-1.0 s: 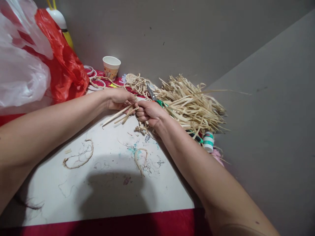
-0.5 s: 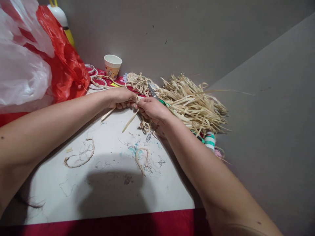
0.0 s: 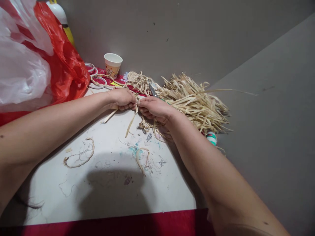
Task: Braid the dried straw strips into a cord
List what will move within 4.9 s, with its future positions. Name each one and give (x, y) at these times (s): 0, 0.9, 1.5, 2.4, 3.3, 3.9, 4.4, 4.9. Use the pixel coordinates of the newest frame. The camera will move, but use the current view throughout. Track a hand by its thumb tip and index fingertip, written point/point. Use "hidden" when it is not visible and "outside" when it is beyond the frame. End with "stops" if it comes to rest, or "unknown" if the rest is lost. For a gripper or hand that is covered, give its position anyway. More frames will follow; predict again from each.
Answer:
partly braided straw cord with loose strip ends: (136, 102) (138, 103) (136, 101) (135, 99) (135, 99) (137, 101) (141, 109) (139, 101)
left hand: (138, 104)/(135, 107) (138, 106)/(134, 106) (138, 106)/(132, 103) (140, 102)/(133, 101) (140, 103)/(136, 103) (135, 106)/(133, 106) (138, 114)/(140, 113) (137, 99)/(138, 101)
right hand: (136, 105)/(141, 107) (139, 107)/(143, 108) (131, 107)/(131, 110) (160, 111)/(159, 119) (134, 96)/(138, 106) (136, 104)/(140, 106) (134, 102)/(144, 104) (138, 102)/(142, 103)

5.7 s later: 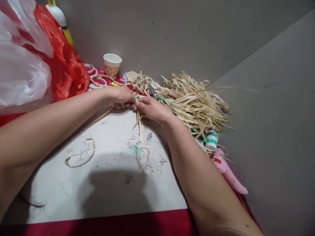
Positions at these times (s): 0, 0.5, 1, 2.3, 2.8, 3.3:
left hand: (137, 106)/(135, 109) (139, 106)/(134, 107) (140, 106)/(133, 102) (135, 105)/(129, 109) (135, 121)/(136, 118) (135, 99)/(134, 100)

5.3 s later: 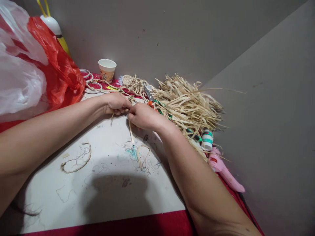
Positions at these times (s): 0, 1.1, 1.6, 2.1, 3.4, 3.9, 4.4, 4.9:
partly braided straw cord with loose strip ends: (131, 105) (132, 107) (141, 115) (143, 118) (132, 109) (132, 107) (130, 109) (133, 107)
right hand: (128, 121)/(131, 127) (133, 109)/(137, 113) (132, 107)/(140, 108) (132, 108)/(140, 109) (135, 113)/(137, 117) (131, 116)/(135, 121) (129, 118)/(135, 124) (131, 105)/(135, 113)

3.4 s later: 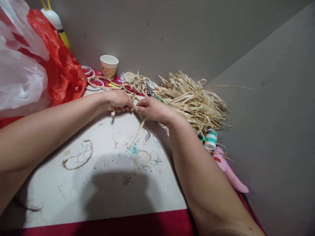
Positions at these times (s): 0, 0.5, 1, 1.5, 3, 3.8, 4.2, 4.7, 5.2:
right hand: (137, 111)/(139, 115) (133, 113)/(137, 118) (132, 116)/(137, 122) (133, 103)/(137, 111) (135, 110)/(142, 110) (135, 109)/(138, 111) (132, 113)/(139, 115) (138, 112)/(140, 116) (132, 112)/(135, 119)

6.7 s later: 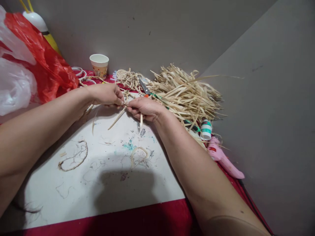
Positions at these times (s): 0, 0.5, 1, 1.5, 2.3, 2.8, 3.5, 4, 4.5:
left hand: (123, 108)/(121, 109) (126, 112)/(122, 112) (125, 101)/(123, 105) (128, 108)/(125, 110) (128, 113)/(123, 111) (130, 111)/(124, 111) (130, 112)/(125, 110) (131, 111)/(125, 108) (132, 109)/(123, 105)
right hand: (126, 106)/(130, 109) (125, 104)/(133, 104) (126, 106)/(130, 106) (126, 108)/(125, 110) (128, 112)/(127, 116) (130, 114)/(129, 118) unknown

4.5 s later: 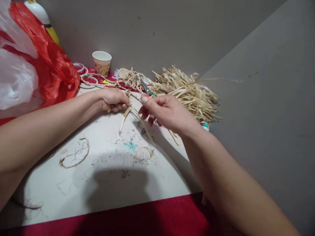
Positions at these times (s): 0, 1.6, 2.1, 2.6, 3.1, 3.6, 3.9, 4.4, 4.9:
left hand: (134, 107)/(126, 104) (131, 111)/(129, 109) unknown
right hand: (138, 100)/(143, 113) (130, 110)/(135, 109) (131, 106)/(142, 107) (132, 107)/(138, 107) (132, 108)/(135, 108) (129, 110)/(131, 113) (129, 111)/(130, 115) (134, 113)/(140, 117) (128, 115)/(126, 122)

